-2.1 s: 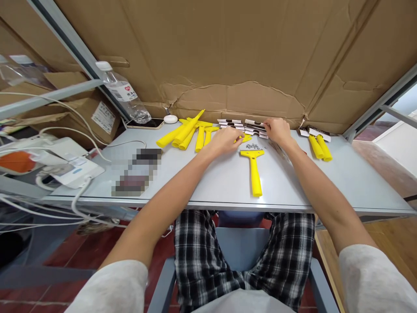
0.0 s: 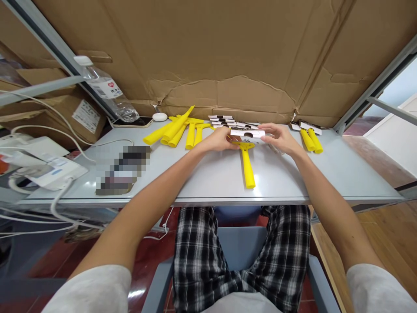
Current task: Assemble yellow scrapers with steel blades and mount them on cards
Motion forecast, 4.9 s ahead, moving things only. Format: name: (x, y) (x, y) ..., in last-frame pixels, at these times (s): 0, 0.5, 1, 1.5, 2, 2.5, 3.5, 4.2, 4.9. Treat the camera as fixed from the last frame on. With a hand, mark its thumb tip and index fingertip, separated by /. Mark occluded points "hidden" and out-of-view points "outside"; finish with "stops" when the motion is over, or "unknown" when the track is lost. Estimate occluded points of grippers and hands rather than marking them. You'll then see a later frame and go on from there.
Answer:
yellow scraper: (248, 163) (238, 145) (239, 152) (240, 156) (243, 162) (244, 162) (242, 159) (251, 171) (254, 171)
black and white packaging card: (248, 133) (241, 158) (242, 165) (245, 167) (254, 195) (245, 191) (249, 170) (250, 166) (252, 165)
left hand: (239, 150)/(239, 143) (233, 130)/(230, 125) (235, 137)/(232, 133) (232, 147)/(243, 147) (238, 162)/(248, 163) (239, 163)/(248, 165) (238, 161)/(249, 165) (240, 153)/(253, 154) (249, 175)/(260, 170)
right hand: (259, 139)/(256, 129) (257, 165)/(245, 148) (258, 168)/(247, 156) (262, 169)/(248, 156) (272, 197)/(256, 174) (262, 183)/(257, 178) (256, 177)/(258, 167) (257, 172)/(258, 164) (252, 179)/(256, 170)

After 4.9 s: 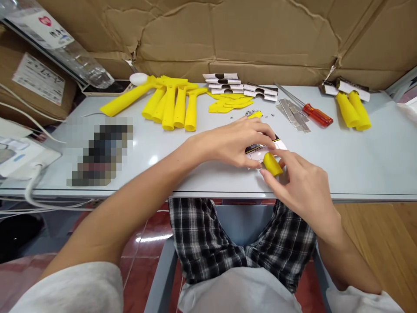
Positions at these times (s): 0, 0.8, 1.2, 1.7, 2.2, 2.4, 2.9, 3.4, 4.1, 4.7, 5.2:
yellow scraper: (268, 157) (262, 156) (260, 153) (285, 170) (346, 173) (383, 112) (360, 103) (365, 108) stops
black and white packaging card: (266, 150) (257, 130) (255, 127) (267, 140) (317, 141) (363, 76) (348, 82) (350, 83) (354, 83) stops
yellow scraper handle: (192, 109) (192, 109) (192, 109) (192, 109) (192, 109) (192, 109) (192, 109) (192, 109) (195, 113) (216, 126) (255, 154)
left hand: (260, 164)/(276, 157) (247, 139)/(259, 135) (248, 138)/(255, 133) (252, 115)/(249, 119) (252, 117)/(248, 122) (252, 119)/(250, 123) (253, 119)/(249, 124) (228, 84)/(227, 86) (208, 108)/(197, 103) (226, 119)/(233, 111) (265, 154)/(263, 150)
right hand: (264, 169)/(270, 155) (257, 177)/(274, 165) (254, 143)/(259, 135) (279, 159)/(275, 144) (333, 165)/(322, 147) (374, 104)/(368, 89) (348, 94)/(356, 89) (327, 88)/(327, 82) (310, 95)/(309, 98) (306, 93)/(306, 98) (300, 98)/(300, 102)

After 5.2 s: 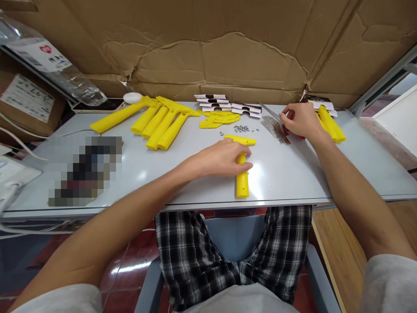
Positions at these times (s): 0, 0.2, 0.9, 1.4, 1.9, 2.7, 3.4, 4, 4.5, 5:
steel blade: hidden hidden hidden hidden hidden (270, 123) (268, 122) (265, 123) (263, 125) (261, 117)
left hand: (250, 165)/(249, 161) (229, 116)/(225, 118) (205, 100)/(204, 106) (200, 94)/(202, 104) (197, 95)/(201, 105) (197, 99)/(199, 106) (200, 103)/(204, 108) (199, 104)/(202, 108) (200, 106)/(202, 109) (220, 114)/(220, 112)
right hand: (279, 115)/(281, 118) (280, 113)/(282, 117) (284, 122)/(284, 122) (279, 114)/(275, 113) (279, 118)/(270, 115) (270, 128)/(269, 122) (274, 129)/(272, 124) (272, 129)/(269, 120) (270, 126)/(267, 120) (256, 122)/(264, 100)

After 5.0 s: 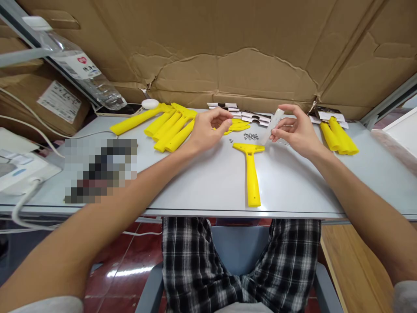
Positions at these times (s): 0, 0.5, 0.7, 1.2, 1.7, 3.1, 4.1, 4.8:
steel blade: (272, 126) (261, 135) (250, 134) (250, 136) (250, 140) (250, 147) stops
left hand: (233, 123)/(232, 121) (246, 142)/(246, 135) (240, 133)/(238, 127) (240, 129)/(236, 128) (238, 141)/(243, 137) (234, 150)/(240, 148) (235, 149)/(239, 151) (235, 146)/(241, 148)
right hand: (267, 131)/(275, 110) (255, 136)/(262, 125) (258, 134)/(264, 132) (257, 143)/(260, 134) (258, 146)/(258, 141) (261, 155)/(256, 149) (261, 151)/(256, 149) (262, 148)/(257, 148)

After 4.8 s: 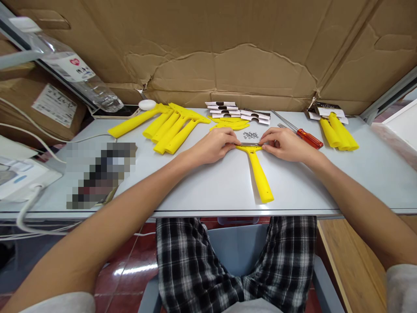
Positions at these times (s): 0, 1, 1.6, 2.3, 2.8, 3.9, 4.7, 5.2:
yellow clamp plate: hidden hidden hidden (222, 131) (222, 131) (220, 128) (251, 136) (251, 138)
left hand: (235, 145)/(241, 147) (236, 145)/(241, 146) (236, 144)/(240, 146) (223, 135)/(227, 135) (220, 128)/(225, 125) (212, 122)/(220, 117) (238, 132)/(245, 135) (238, 139)/(241, 136)
right hand: (262, 146)/(257, 146) (261, 149)/(260, 146) (263, 148)/(258, 139) (263, 148)/(257, 136) (274, 133)/(266, 131) (275, 134)/(268, 130) (262, 141)/(257, 136) (262, 142)/(264, 136)

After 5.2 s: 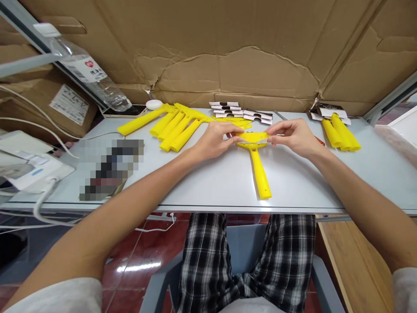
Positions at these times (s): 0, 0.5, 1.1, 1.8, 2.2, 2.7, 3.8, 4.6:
right hand: (263, 141)/(266, 135) (264, 135)/(268, 131) (261, 134)/(265, 132) (263, 138)/(262, 136) (261, 139)/(262, 140) (261, 142)/(261, 141) (273, 141)/(261, 141) (263, 148)/(257, 142)

